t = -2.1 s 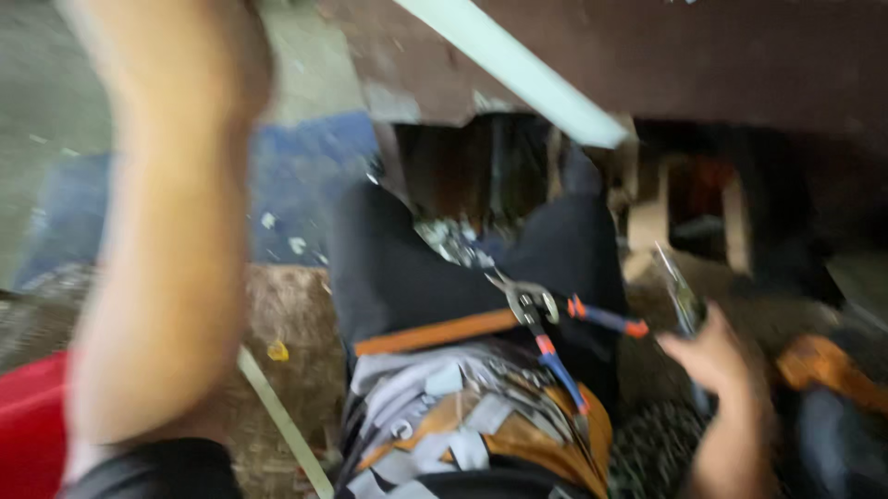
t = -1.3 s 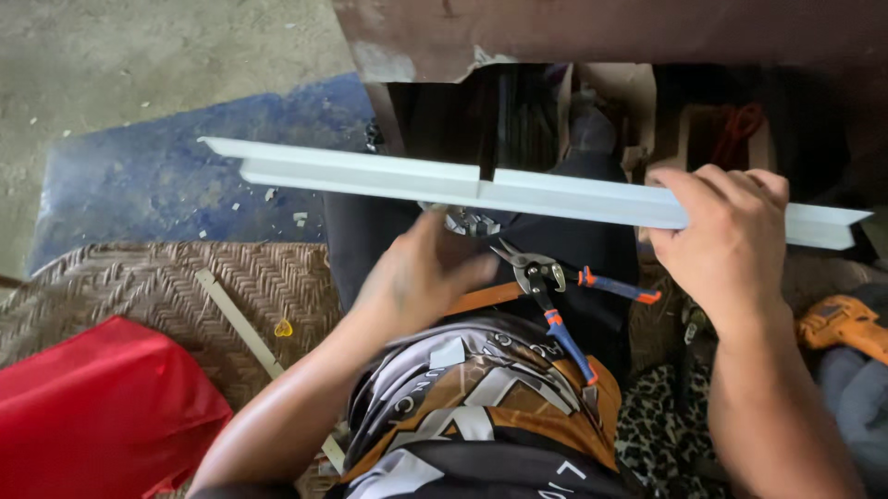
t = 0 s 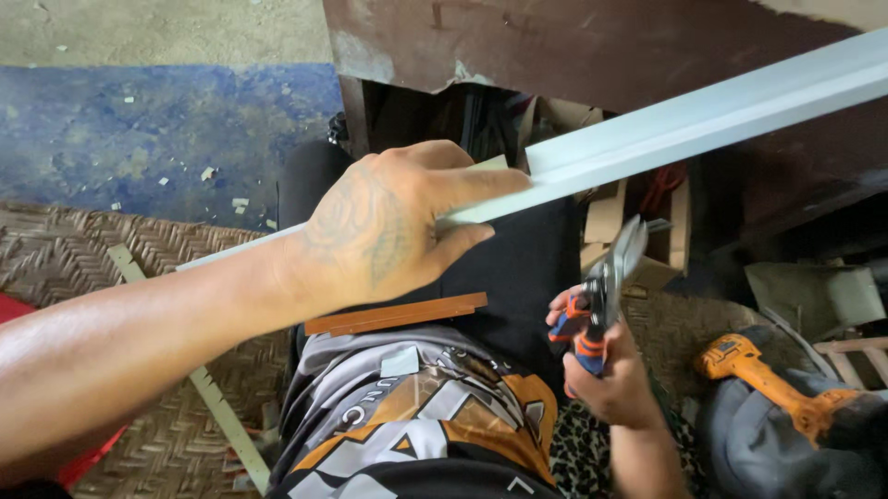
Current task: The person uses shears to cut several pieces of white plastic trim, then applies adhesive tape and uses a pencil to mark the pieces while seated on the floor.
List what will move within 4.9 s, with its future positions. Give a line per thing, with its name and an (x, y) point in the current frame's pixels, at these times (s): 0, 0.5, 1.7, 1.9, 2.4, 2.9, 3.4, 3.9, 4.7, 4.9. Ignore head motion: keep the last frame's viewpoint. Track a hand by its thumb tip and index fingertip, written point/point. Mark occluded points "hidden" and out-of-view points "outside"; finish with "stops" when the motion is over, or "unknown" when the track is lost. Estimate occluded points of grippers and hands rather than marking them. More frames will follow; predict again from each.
white plastic trim piece: (555, 169) (564, 207) (558, 236) (558, 238) (552, 238) (552, 235) (549, 241) (543, 244) (523, 219) (499, 236)
orange and blue handled snips: (602, 294) (526, 310) (515, 329) (514, 330) (511, 329) (511, 328) (506, 332) (500, 331) (553, 326) (585, 298)
left hand: (477, 238)/(523, 179) (485, 264)/(527, 223) (476, 286)/(523, 253) (474, 288)/(527, 256) (475, 291)/(523, 257) (475, 287)/(522, 252) (470, 293)/(518, 264) (468, 297)/(508, 263) (439, 267)/(439, 225) (420, 243)/(417, 214)
right hand: (560, 365)/(565, 298) (516, 349)/(507, 312) (502, 355)/(494, 321) (501, 361)/(494, 323) (496, 362)/(493, 320) (493, 360)/(493, 324) (491, 363)/(487, 327) (488, 360)/(487, 325) (537, 389)/(529, 316) (561, 368)/(561, 298)

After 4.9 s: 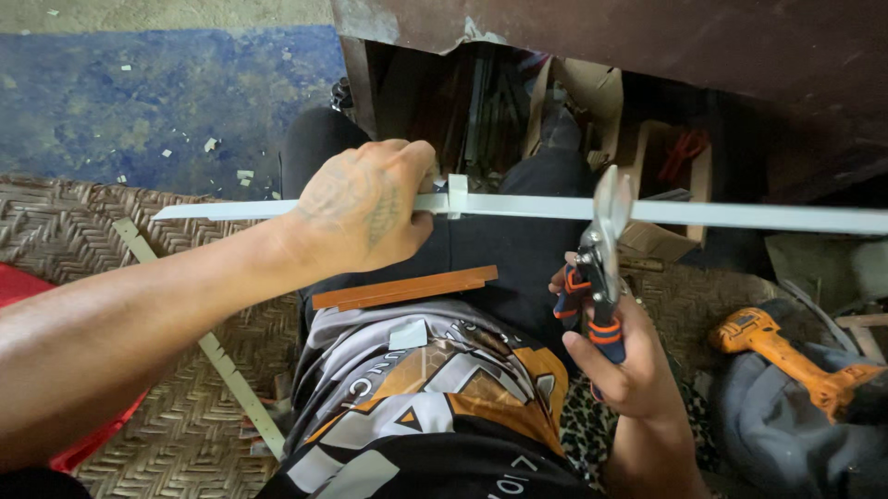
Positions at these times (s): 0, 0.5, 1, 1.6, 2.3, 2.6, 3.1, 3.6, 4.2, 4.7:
white plastic trim piece: (506, 205) (461, 213) (478, 185) (462, 211) (483, 259) (564, 254) (513, 250) (480, 196) (487, 179) (540, 174)
second white plastic trim piece: hidden hidden hidden hidden (613, 224) (657, 250) (681, 309) (619, 321) (632, 324) (632, 324)
orange and blue handled snips: (601, 270) (549, 263) (511, 284) (515, 280) (697, 283) (733, 369) (850, 302) (748, 302) outside (727, 310)
green handled snips: (629, 333) (629, 333) (629, 333) (629, 333) (629, 333) (629, 333) (629, 333) (629, 333) (629, 333) (681, 338)
left hand: (422, 215)/(417, 184) (474, 224)/(474, 203) (477, 192)/(489, 158) (456, 220)/(491, 127) (513, 272)/(569, 219) (575, 288)/(692, 255) (537, 218)/(556, 189) (490, 164)/(498, 156) (528, 182)/(517, 120) (546, 212)/(554, 123)
right hand: (573, 342)/(572, 269) (523, 318)/(515, 264) (506, 352)/(490, 292) (498, 326)/(492, 291) (593, 340)/(612, 263) (633, 388)/(667, 312) (744, 300)/(719, 293) (668, 269)/(667, 273) (604, 286)/(611, 280) (596, 283)/(581, 295)

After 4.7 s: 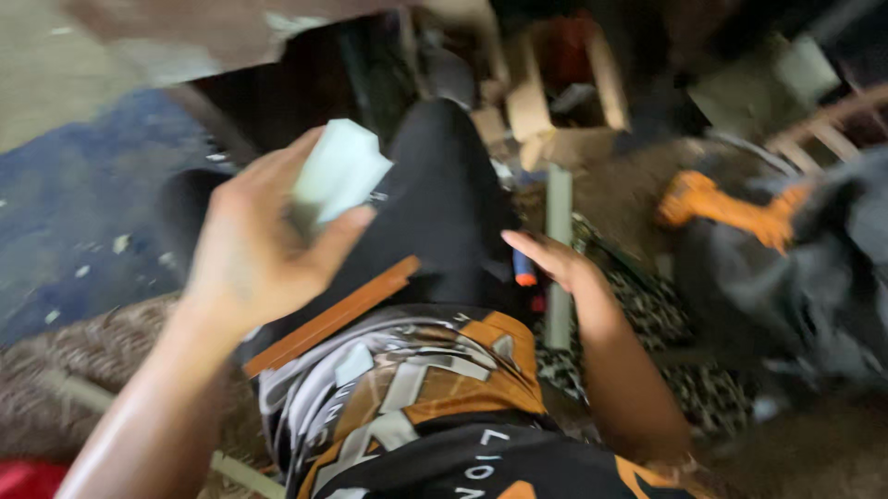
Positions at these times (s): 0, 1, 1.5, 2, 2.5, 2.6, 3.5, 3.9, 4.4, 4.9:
white plastic trim piece: (337, 177) (297, 170) (270, 177) (283, 188) (262, 176) (272, 187) (295, 199) (297, 225) (306, 228) (316, 229)
orange and blue handled snips: (523, 256) (444, 288) stops
green handled snips: (606, 245) (655, 237) (429, 230) (423, 224) (437, 237) (430, 255) (418, 266) (401, 270) stops
left hand: (362, 211)/(326, 121) (306, 218)/(241, 109) (297, 215)/(228, 97) (299, 235)/(261, 122) (287, 218)/(238, 110) (296, 227)/(252, 131) (291, 242)/(289, 181) (293, 260)/(308, 195) (296, 262)/(309, 196) (302, 267)/(315, 199)
right hand: (507, 234)/(505, 248) (661, 241)/(666, 248) (439, 268)/(453, 242) (445, 231)/(463, 166) (479, 267)/(489, 245) (468, 293)/(474, 240) (425, 283)/(411, 252) (413, 301)/(398, 267) (405, 306)/(391, 275) (403, 295)/(399, 282)

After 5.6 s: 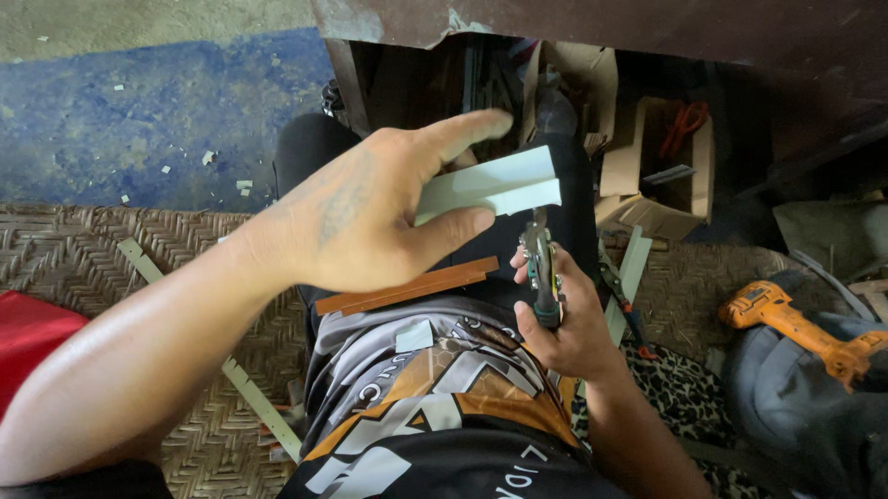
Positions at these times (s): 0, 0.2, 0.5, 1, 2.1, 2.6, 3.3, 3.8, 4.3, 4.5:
white plastic trim piece: (479, 190) (471, 186) (466, 193) (466, 153) (476, 179) (459, 189) (461, 199) (464, 166) (471, 173) (479, 180)
green handled snips: (541, 272) (533, 271) (528, 273) (531, 246) (526, 258) (530, 264) (527, 265) (523, 255) stops
left hand: (480, 222)/(506, 124) (478, 229)/(493, 188) (473, 234)/(479, 205) (471, 184)/(453, 151) (476, 212)/(472, 169) (456, 222)/(469, 175) (452, 230)/(456, 207) (436, 188)/(457, 139) (465, 191)/(491, 167) (473, 197)/(501, 168)
right hand: (520, 308)/(522, 271) (515, 309)/(516, 277) (510, 303)/(509, 273) (521, 290)/(532, 247) (518, 291)/(522, 266) (522, 312)/(521, 257) (529, 316)/(518, 276) (528, 327)/(513, 286) (514, 313)/(525, 245) (509, 312)/(524, 240)

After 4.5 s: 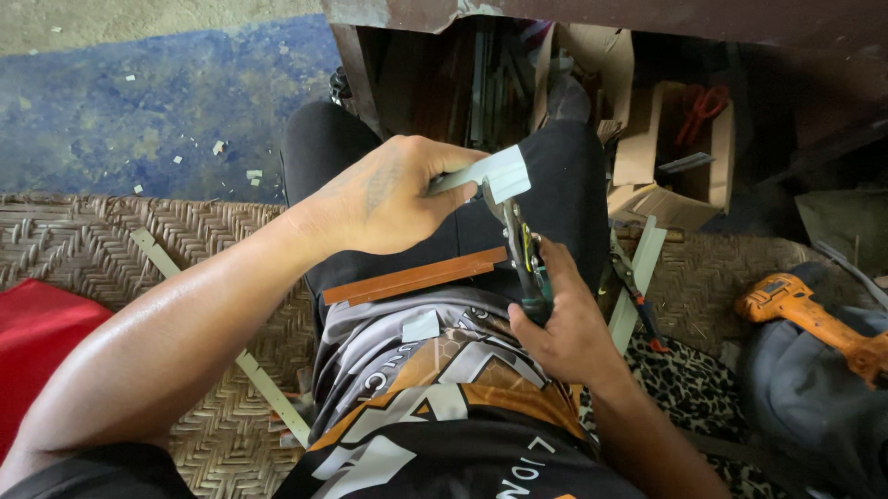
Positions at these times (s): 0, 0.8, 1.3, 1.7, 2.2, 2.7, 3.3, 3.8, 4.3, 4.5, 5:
white plastic trim piece: (483, 173) (487, 172) (486, 170) (485, 176) (451, 127) (427, 77) outside outside outside (426, 9) (427, 32)
orange and blue handled snips: (633, 291) (633, 291) (633, 291) (633, 291) (635, 294) (637, 295) (676, 293) (573, 268) (478, 289) stops
green handled snips: (522, 254) (529, 250) (526, 248) (522, 247) (551, 230) (535, 231) stops
left hand: (476, 190)/(506, 161) (481, 195)/(518, 156) (475, 194)/(513, 161) (478, 193)/(514, 159) (406, 151)/(430, 103) unknown
right hand: (513, 308)/(529, 235) (522, 306)/(532, 249) (524, 299)/(533, 246) (528, 287)/(535, 243) (549, 287)/(584, 219) (639, 299)/(668, 286) (658, 290)/(666, 301) (540, 324)/(526, 272) (467, 353)/(448, 296) (464, 351)/(445, 281) (473, 344)/(457, 306)

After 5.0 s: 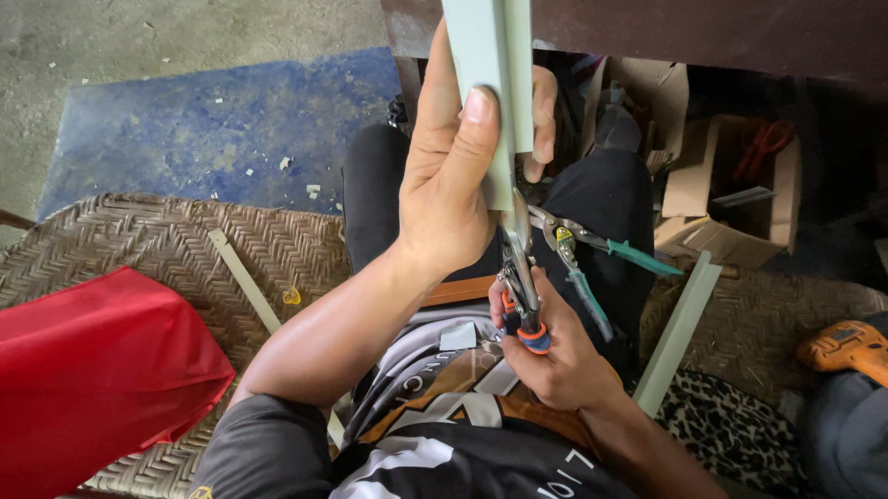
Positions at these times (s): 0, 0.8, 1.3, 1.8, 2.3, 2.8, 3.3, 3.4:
white plastic trim piece: (493, 80) (496, 92) (485, 93) (474, 92) (485, 92) (383, 81) (399, 28) (416, 27)
orange and blue handled snips: (520, 277) (517, 274) (513, 272) (510, 268) (513, 280) (569, 227) (603, 217) (663, 239)
left hand: (478, 101)/(471, 13) (488, 121)/(486, 43) (478, 133)/(486, 57) (467, 128)/(470, 57) (458, 119)/(472, 32) (393, 101)/(359, 44) (428, 119)/(415, 65) (428, 118)/(416, 69)
right hand: (512, 341)/(499, 304) (500, 334)/(494, 293) (494, 324)/(492, 303) (487, 320)/(491, 308) (510, 348)/(490, 297) (568, 270)/(590, 213) (603, 263)/(637, 195) (646, 270)/(691, 217)

